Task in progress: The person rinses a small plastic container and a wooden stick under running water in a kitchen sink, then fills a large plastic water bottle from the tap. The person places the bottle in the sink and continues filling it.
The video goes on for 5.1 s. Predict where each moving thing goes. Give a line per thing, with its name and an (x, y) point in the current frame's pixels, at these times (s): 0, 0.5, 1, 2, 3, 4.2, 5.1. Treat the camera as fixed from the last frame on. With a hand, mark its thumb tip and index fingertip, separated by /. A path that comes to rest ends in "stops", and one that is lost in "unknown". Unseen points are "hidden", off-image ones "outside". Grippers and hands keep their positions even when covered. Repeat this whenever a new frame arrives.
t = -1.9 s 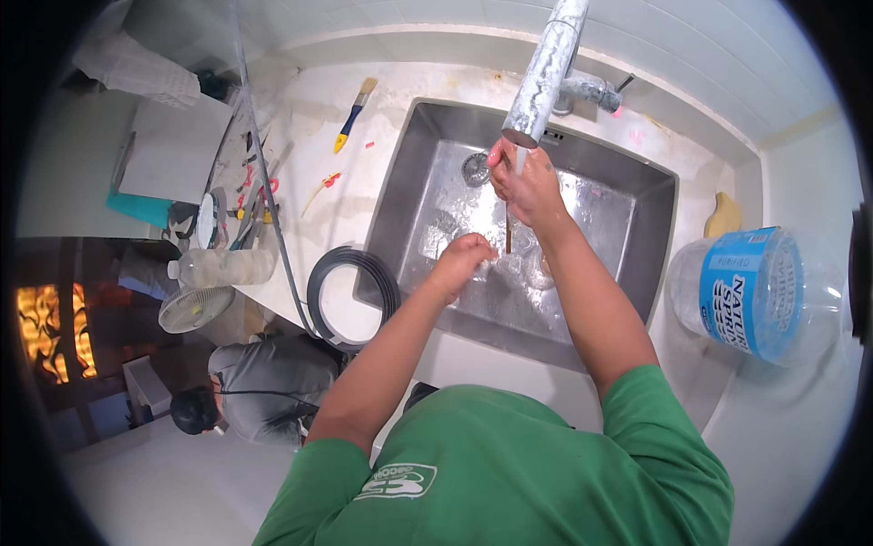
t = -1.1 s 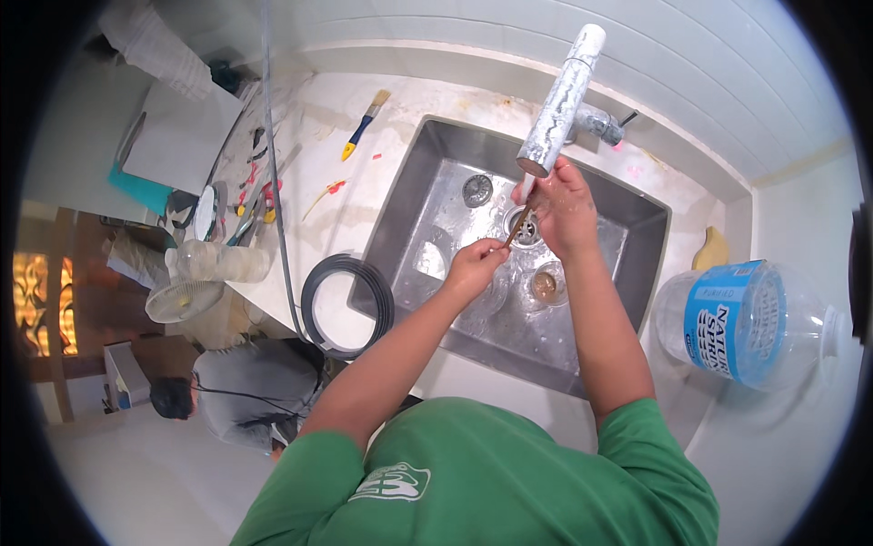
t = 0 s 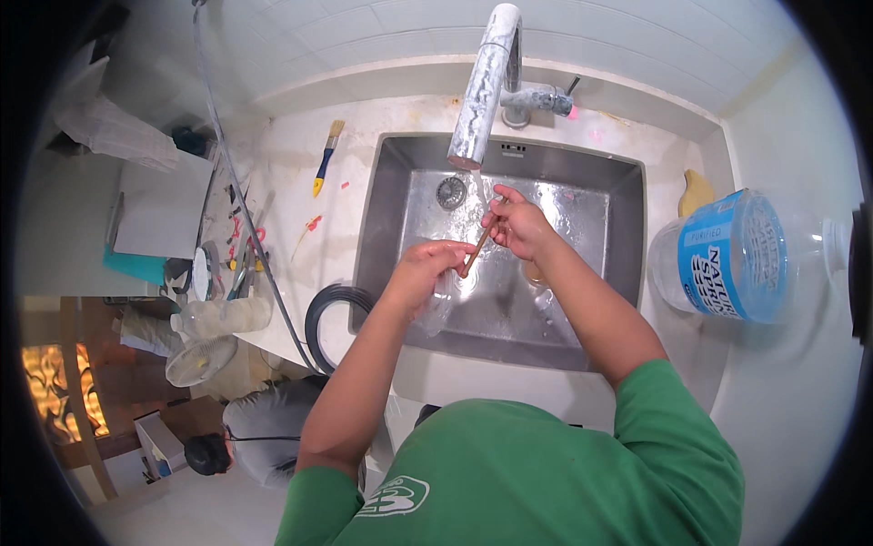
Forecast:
thin wooden stick: (480, 243) (454, 245) (420, 261) (421, 273) (421, 258) (414, 269) (422, 273)
clear plastic cup: (539, 276) (539, 276) (471, 218) (484, 230) (505, 224) (476, 270) (494, 239)
round clear plastic lid: (436, 303) (446, 320) (420, 337) (425, 338) (422, 327) (416, 331) (418, 338)
left hand: (463, 254)/(473, 250) (450, 277)/(457, 265) (420, 298)/(427, 284) (423, 304)/(429, 291) (419, 286)/(427, 273) (412, 295)/(417, 282) (418, 299)/(425, 286)
right hand: (494, 202)/(495, 191) (536, 304)/(531, 247) (469, 232)/(477, 184) (475, 227)/(478, 196) (525, 209)/(485, 199) (477, 256)/(486, 251) (491, 249)/(499, 251)

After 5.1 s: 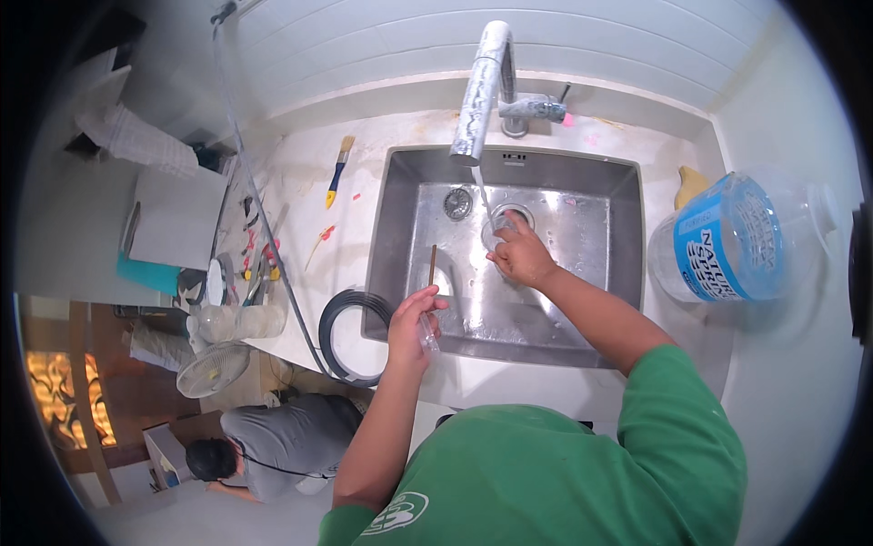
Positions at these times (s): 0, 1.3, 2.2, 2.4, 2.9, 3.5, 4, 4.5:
clear plastic cup: (499, 240) (477, 230) (536, 205) (564, 195) (522, 221) (472, 231) (487, 224) (477, 218)
right hand: (497, 253)/(505, 255) (468, 237)/(476, 200) (562, 186)/(552, 185) (596, 187)/(578, 181) (544, 197)/(523, 191) (468, 233)/(471, 197) (503, 192)/(490, 177) (504, 201)/(488, 194)

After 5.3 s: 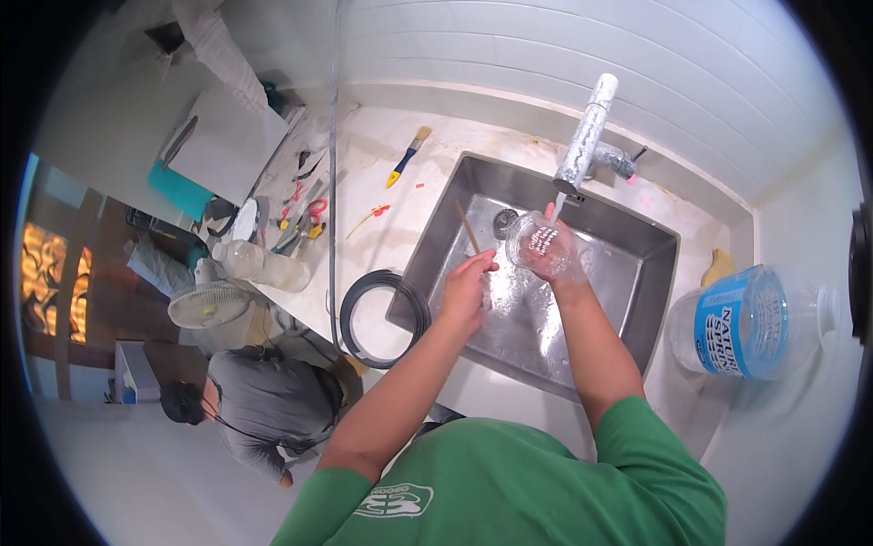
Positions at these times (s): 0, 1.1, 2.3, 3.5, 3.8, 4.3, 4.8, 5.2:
thin wooden stick: (469, 232) hidden (472, 253) (455, 284) (449, 286) (440, 257) (443, 254) (433, 237)
clear plastic cup: (543, 244) (548, 229) (554, 250) (546, 249) (537, 252) (537, 305) (525, 244) (538, 243)
round clear plastic lid: (484, 298) (504, 288) (483, 313) (465, 353) (454, 351) (430, 363) (437, 365) (446, 369)
left hand: (486, 258)/(495, 254) (508, 233)/(536, 262) (488, 269)/(495, 272) (464, 304)/(476, 301) (454, 301)/(469, 299) (440, 311)/(462, 290) (451, 307)/(469, 288) (466, 315)/(479, 303)
right hand: (548, 208)/(536, 219) (564, 235)/(564, 223) (543, 248)/(555, 250) (543, 245)/(560, 254) (543, 245)/(545, 237) (529, 303)/(535, 268) (526, 250)/(538, 208) (535, 245)/(542, 207)

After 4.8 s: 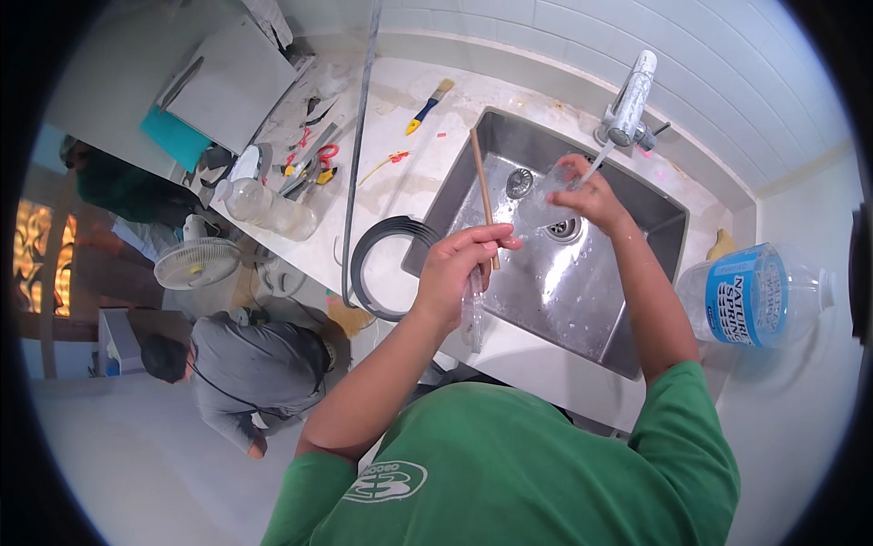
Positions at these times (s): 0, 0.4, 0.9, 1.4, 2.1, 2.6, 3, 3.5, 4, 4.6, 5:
thin wooden stick: (484, 194) (471, 178) (510, 204) (558, 377) (468, 192) (476, 173) (545, 198) (525, 191) (517, 172) (487, 178) (470, 170)
clear plastic cup: (548, 201) (562, 200) (561, 191) (577, 193) (566, 198) (575, 215) (602, 266) (624, 294) (620, 294) (634, 260) (583, 264)
round clear plastic lid: (472, 311) (477, 318) hidden hidden (483, 316) (497, 257) (545, 230) (549, 224) (528, 229) (501, 232) (486, 227)
left hand: (490, 249)/(508, 231) (501, 261)/(514, 249) (501, 268)/(520, 249) (528, 288)/(550, 284) (502, 259)/(508, 248) (509, 223)/(501, 201) (558, 217)/(556, 216) (540, 218)/(542, 215) (522, 220)/(522, 218) (493, 225)/(495, 224) (474, 219)/(475, 215)
right hand: (550, 205)/(562, 167) (560, 201)/(568, 166) (555, 194)/(563, 163) (565, 205)/(563, 171) (558, 199)/(559, 172) (588, 234)/(574, 212) (561, 247)/(567, 253) (628, 250)/(598, 263) (637, 268)/(631, 279) (641, 267)/(636, 259) (610, 244)/(604, 253)

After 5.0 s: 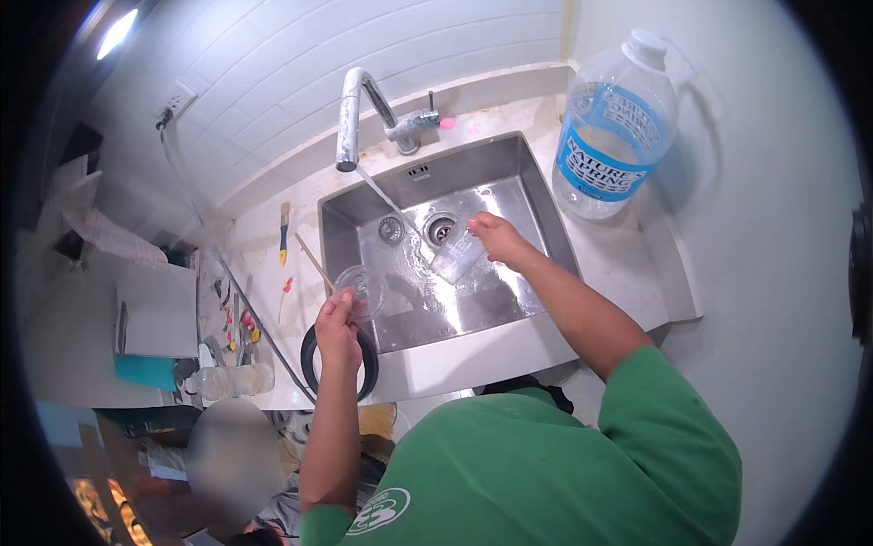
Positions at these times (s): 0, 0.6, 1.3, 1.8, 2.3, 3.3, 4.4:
thin wooden stick: (316, 266) (308, 289) (315, 288) (326, 293) (319, 297) (327, 295) (349, 296)
clear plastic cup: (460, 254) (399, 200) (378, 206) (365, 231) (423, 193) (465, 258) hidden
round clear plastic lid: (359, 293) (351, 317) (363, 315) (376, 318) (368, 321) (379, 319) hidden
left hand: (344, 296)/(347, 291) (336, 321)/(340, 317) (349, 320)/(352, 316) (363, 326)/(366, 320) (357, 329)/(360, 323) (370, 327)/(373, 320) (384, 321)/(385, 315)
right hand: (465, 221)/(469, 231) (396, 230)/(396, 228) (398, 222)/(413, 220) (395, 230)/(403, 227) (488, 195)/(475, 204) (493, 265)/(497, 262) (440, 100)/(439, 103)

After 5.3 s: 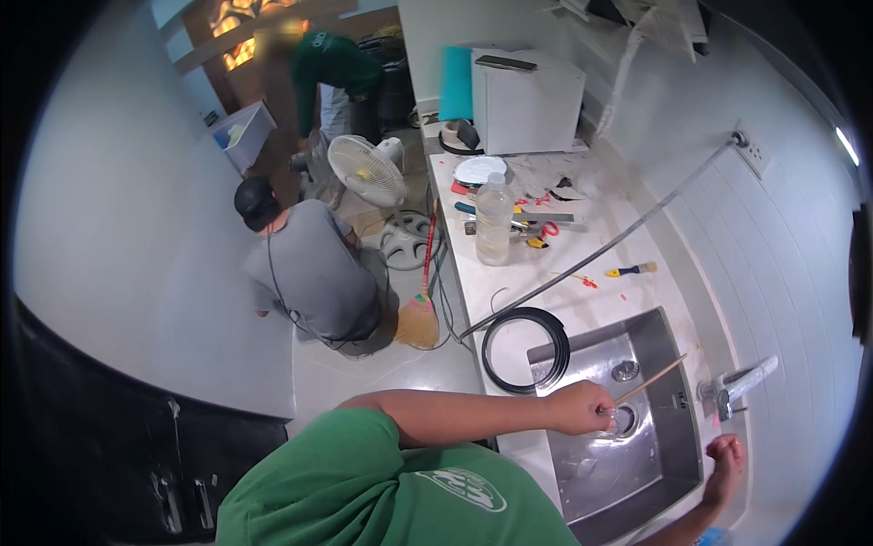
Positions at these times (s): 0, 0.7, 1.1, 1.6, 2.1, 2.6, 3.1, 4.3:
thin wooden stick: (645, 382) (641, 402) (627, 384) (615, 404) (605, 440) (610, 428) (615, 418) (353, 347)
round clear plastic lid: (617, 419) (610, 429) (603, 436) (603, 442) (593, 455) (622, 434) (606, 440) (339, 353)
left hand: (612, 425)/(602, 419) (606, 436)/(595, 429) (603, 421)/(591, 420) (571, 431)/(577, 436) (578, 438)/(589, 439) (574, 440)/(595, 418) (372, 399)/(379, 400) (335, 355)/(337, 345)
right hand: (725, 437)/(722, 444) (606, 444)/(610, 438) (616, 454)/(622, 453) (606, 453)/(616, 442) (599, 459)/(611, 452) (635, 450)/(644, 446) (617, 441)/(622, 439) (354, 361)/(357, 349)

